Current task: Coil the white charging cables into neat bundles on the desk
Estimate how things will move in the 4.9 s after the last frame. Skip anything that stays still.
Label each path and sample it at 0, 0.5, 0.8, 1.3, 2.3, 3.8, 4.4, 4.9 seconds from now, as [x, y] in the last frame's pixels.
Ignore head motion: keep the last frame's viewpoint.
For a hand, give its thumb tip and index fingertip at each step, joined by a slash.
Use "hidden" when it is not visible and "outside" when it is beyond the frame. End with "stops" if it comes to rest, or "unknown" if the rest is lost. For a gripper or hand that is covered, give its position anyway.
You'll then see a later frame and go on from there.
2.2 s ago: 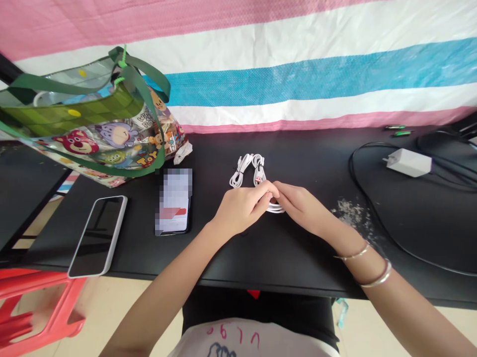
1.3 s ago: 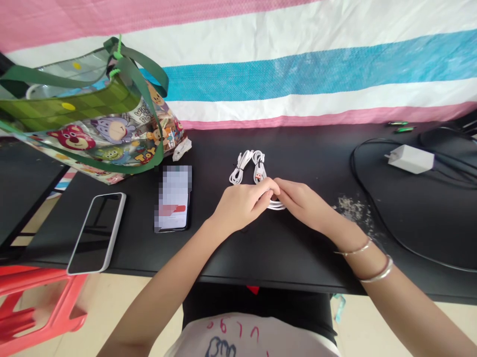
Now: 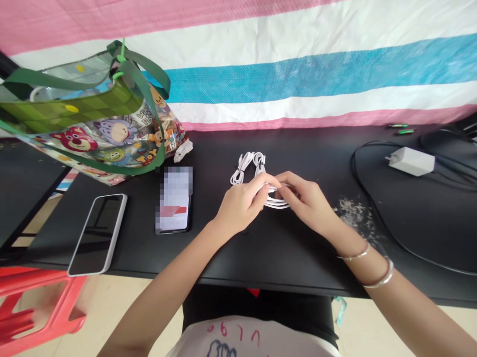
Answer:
right hand: [275, 186]/[269, 190] [276, 179]/[272, 182] [274, 181]/[273, 182] [274, 186]/[274, 180] [275, 187]/[273, 183] [272, 188]/[273, 186] [272, 190]/[271, 188] [275, 192]/[268, 194]

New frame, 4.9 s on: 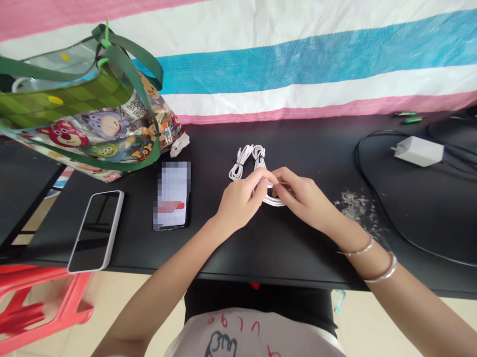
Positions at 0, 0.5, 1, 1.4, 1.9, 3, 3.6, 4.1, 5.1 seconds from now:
right hand: [275, 186]/[267, 188] [276, 185]/[267, 186] [271, 179]/[267, 181] [270, 180]/[268, 181] [272, 183]/[267, 187] [273, 187]/[276, 196] stops

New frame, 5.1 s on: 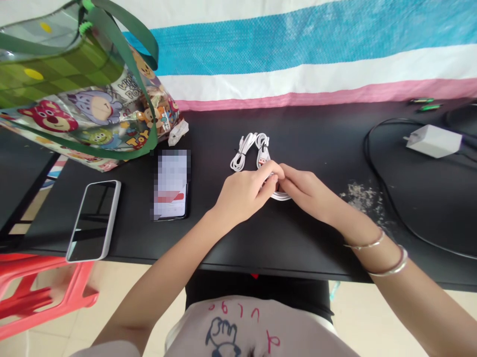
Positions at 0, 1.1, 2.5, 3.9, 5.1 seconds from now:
large white charging cable coil: [278, 192] [276, 183] [281, 180] stops
left hand: [269, 177]/[277, 180] [267, 160]/[281, 172] [268, 161]/[279, 170] [265, 162]/[265, 172] [264, 162]/[268, 172]
right hand: [278, 178]/[282, 188] [277, 171]/[271, 171] [280, 165]/[282, 169] [282, 168]/[280, 170] [282, 169]/[276, 170]

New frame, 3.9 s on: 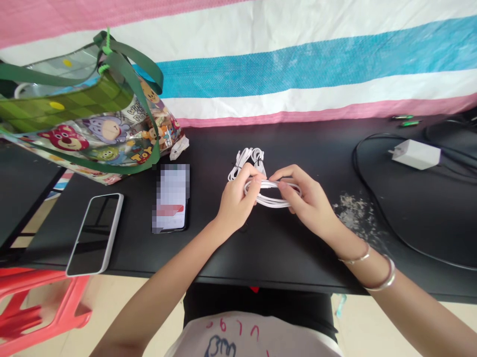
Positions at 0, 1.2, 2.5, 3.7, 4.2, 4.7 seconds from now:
large white charging cable coil: [272, 193] [272, 193] [270, 196] [271, 193] [265, 186] [261, 180]
left hand: [259, 177]/[260, 186] [259, 177]/[262, 186] [257, 182]/[264, 187] [260, 176]/[261, 186] [250, 167]/[254, 178] [246, 159]/[247, 174]
right hand: [275, 183]/[273, 185] [275, 183]/[270, 184] [273, 187]/[269, 186] [272, 183]/[270, 184] [285, 174]/[279, 178] [274, 189]/[270, 194]

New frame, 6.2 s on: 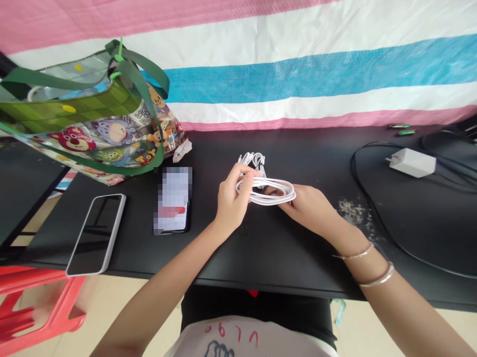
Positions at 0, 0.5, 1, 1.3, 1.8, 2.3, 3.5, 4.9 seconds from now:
left hand: [252, 172]/[256, 183] [258, 179]/[263, 188] [260, 181]/[265, 188] [261, 181]/[265, 189] [261, 181]/[265, 189] [264, 184]/[268, 190] [250, 174]/[258, 181] [263, 183]/[270, 186]
right hand: [274, 194]/[266, 197] [271, 195]/[269, 201] [272, 197]/[268, 200] [272, 197]/[267, 200] [272, 197]/[268, 201] [273, 199]/[271, 201] [287, 172]/[267, 182] [276, 181]/[275, 186]

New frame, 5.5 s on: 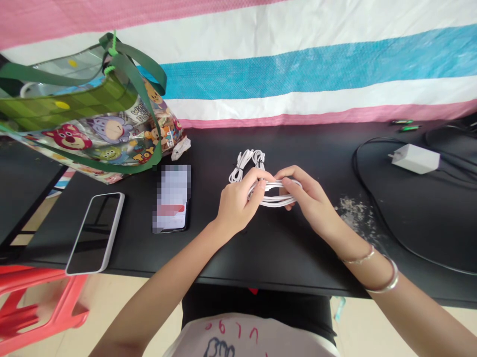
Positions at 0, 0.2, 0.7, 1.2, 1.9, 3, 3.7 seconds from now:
right hand: [276, 178]/[274, 184] [276, 178]/[274, 184] [275, 179]/[273, 185] [273, 181]/[272, 188] [271, 184]/[272, 193] [273, 182]/[271, 186] [275, 183]/[271, 183]

